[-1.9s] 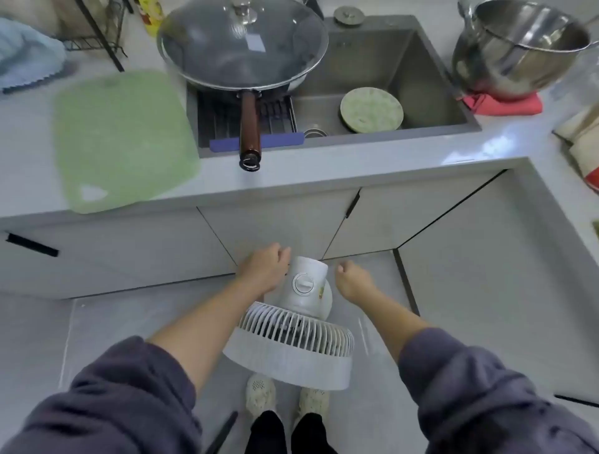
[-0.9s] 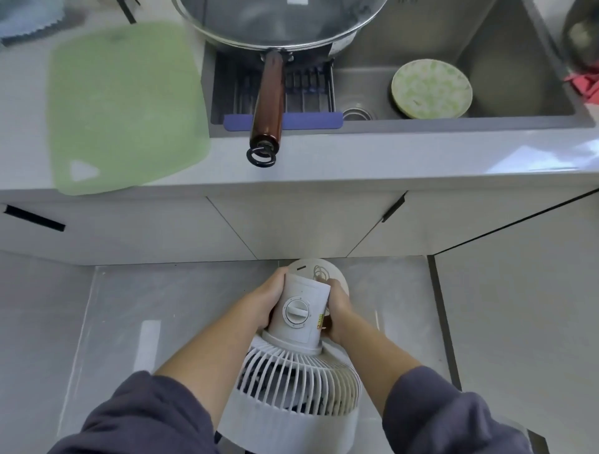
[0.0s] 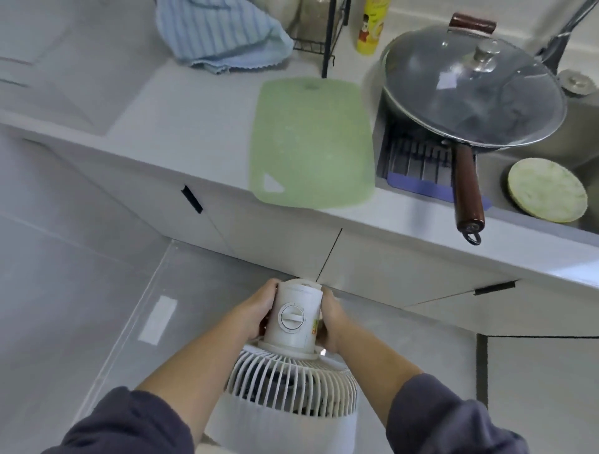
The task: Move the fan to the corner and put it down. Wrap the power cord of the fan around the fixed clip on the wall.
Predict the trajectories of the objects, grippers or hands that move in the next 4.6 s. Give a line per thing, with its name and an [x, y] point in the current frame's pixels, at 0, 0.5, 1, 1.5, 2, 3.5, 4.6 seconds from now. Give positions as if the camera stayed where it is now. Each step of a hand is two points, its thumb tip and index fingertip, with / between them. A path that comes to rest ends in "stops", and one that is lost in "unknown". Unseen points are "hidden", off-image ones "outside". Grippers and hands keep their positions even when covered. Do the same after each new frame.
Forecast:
white pedestal fan: [288, 363] [244, 348] [185, 316] [149, 283] [115, 270] [104, 260] [112, 272]
white power cord: [303, 289] [236, 271] [168, 252] [138, 237] [111, 223] [94, 218] [108, 232]
left hand: [283, 284]/[288, 304] [213, 286]/[233, 296] [143, 265]/[164, 272] [100, 247]/[130, 250] [76, 229]/[106, 238] [78, 233]/[91, 240] [106, 243]/[104, 246]
right hand: [320, 287]/[297, 305] [248, 274]/[234, 297] [182, 248]/[172, 273] [135, 229]/[130, 252] [124, 218]/[123, 239] [116, 205]/[122, 219] [117, 237]/[126, 236]

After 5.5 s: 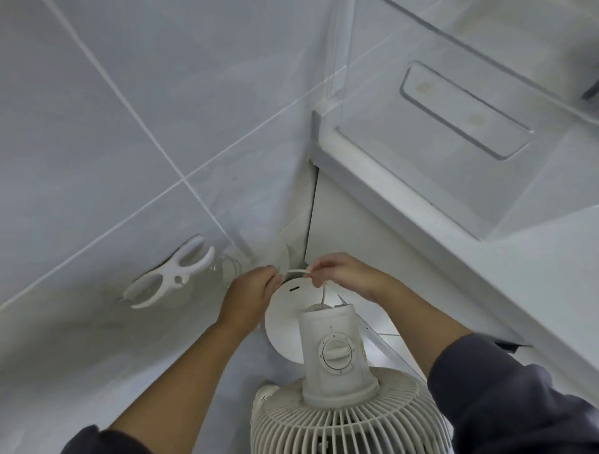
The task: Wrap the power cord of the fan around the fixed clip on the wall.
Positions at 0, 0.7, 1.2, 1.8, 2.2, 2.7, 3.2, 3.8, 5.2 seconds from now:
white power cord: [296, 271] [273, 292] [208, 328] [203, 324] [204, 342] [175, 353] [150, 336] [180, 342] [168, 367]
left hand: [277, 275]/[273, 286] [238, 308]/[231, 325] [201, 337]/[200, 351] [166, 329]/[165, 350] [174, 348]/[170, 363] [141, 365]/[144, 371] [120, 372]/[125, 377] [159, 350]/[159, 360] [141, 387]/[116, 405]
right hand: [312, 278]/[308, 281] [311, 282]/[312, 290] [231, 326]/[233, 322] [237, 323]/[234, 325] [221, 316]/[227, 328] [194, 366]/[179, 366] [200, 353]/[190, 367] [210, 372]/[228, 376] [184, 338]/[192, 357]

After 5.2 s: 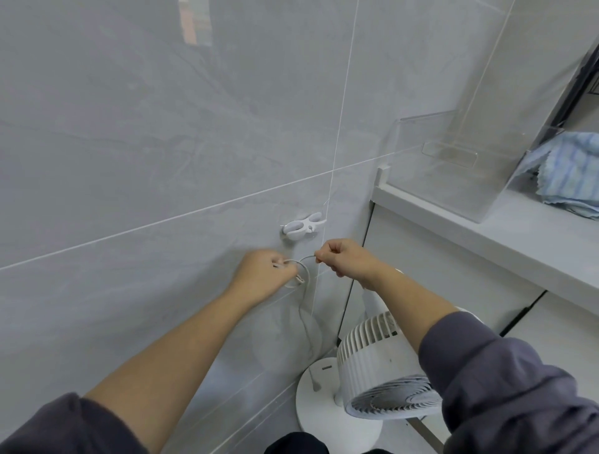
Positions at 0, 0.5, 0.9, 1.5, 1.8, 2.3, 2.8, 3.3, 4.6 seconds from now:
white power cord: [301, 271] [295, 269] [315, 249] [301, 257] [289, 260] [273, 262] [273, 252] [280, 255] [298, 257]
left hand: [293, 268]/[278, 275] [288, 277]/[298, 264] [299, 272]/[296, 259] [287, 261]/[298, 259] [281, 261]/[286, 257] [268, 261]/[261, 271] [250, 257]/[261, 263] [261, 260]/[269, 248] [276, 228]/[284, 243]
right hand: [315, 252]/[320, 262] [312, 254]/[318, 261] [326, 234]/[329, 243] [322, 244]/[327, 252] [323, 247]/[325, 255] [305, 253]/[304, 260] [314, 240]/[315, 251] [322, 234]/[316, 236] [333, 223]/[330, 220]

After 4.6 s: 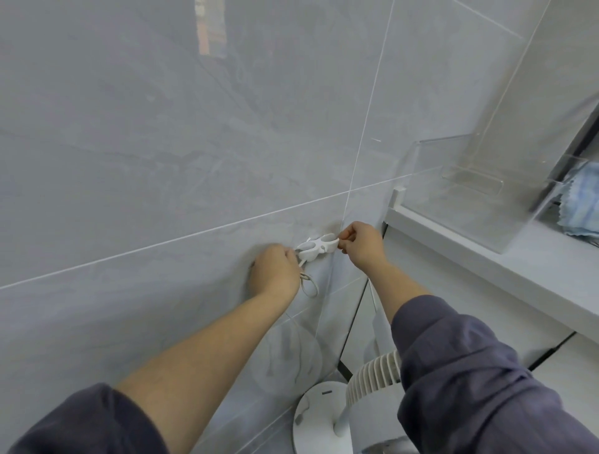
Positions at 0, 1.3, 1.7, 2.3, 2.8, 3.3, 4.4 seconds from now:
white power cord: [308, 281] [337, 264] [333, 260] [316, 245] [323, 251] [373, 253] [347, 311]
left hand: [287, 250]/[295, 266] [337, 238]/[339, 242] [346, 243]/[343, 239] [330, 226]/[325, 216] [330, 231]/[322, 235] [306, 269]/[315, 275] [306, 283]/[320, 262]
right hand: [346, 245]/[343, 242] [347, 242]/[342, 237] [351, 229]/[344, 242] [328, 210]/[327, 226] [325, 212]/[330, 217] [365, 213]/[358, 222] [332, 277]/[335, 286]

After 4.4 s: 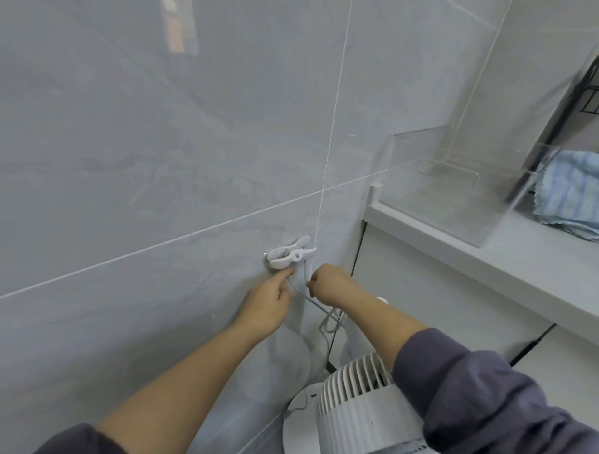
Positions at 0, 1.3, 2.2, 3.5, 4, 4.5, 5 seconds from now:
white power cord: [328, 316] [268, 340] [266, 300] [293, 294] [301, 283] [305, 284] [309, 291]
left hand: [282, 290]/[296, 267] [270, 316]/[274, 332] [252, 261]/[264, 273] [287, 285]/[292, 296] [293, 270]/[298, 279] [298, 272]/[305, 281] [301, 281]/[313, 289]
right hand: [310, 282]/[315, 291] [288, 291]/[288, 299] [295, 264]/[293, 269] [304, 230]/[310, 239] [308, 233]/[309, 238] [310, 236]/[314, 242] [319, 230]/[320, 244]

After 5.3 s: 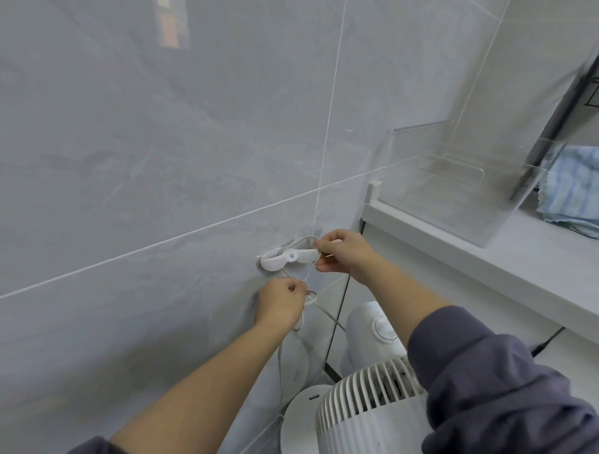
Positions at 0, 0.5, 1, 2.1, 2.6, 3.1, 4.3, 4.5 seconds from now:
white power cord: [308, 296] [285, 322] [272, 343] [261, 335] [261, 331] [263, 335] [257, 331] [263, 330]
left hand: [297, 285]/[310, 292] [278, 306]/[279, 322] [269, 324]/[275, 329] [245, 353]/[256, 349] [255, 340]/[252, 332] [245, 335]/[241, 345] [221, 375]/[220, 378] [244, 334]/[249, 346]
right hand: [313, 244]/[320, 248] [303, 276]/[300, 276] [296, 288]/[287, 294] [279, 313]/[275, 320] [281, 347]/[273, 344] [287, 348]/[288, 347] [281, 329]/[282, 338] [275, 326]/[281, 333]

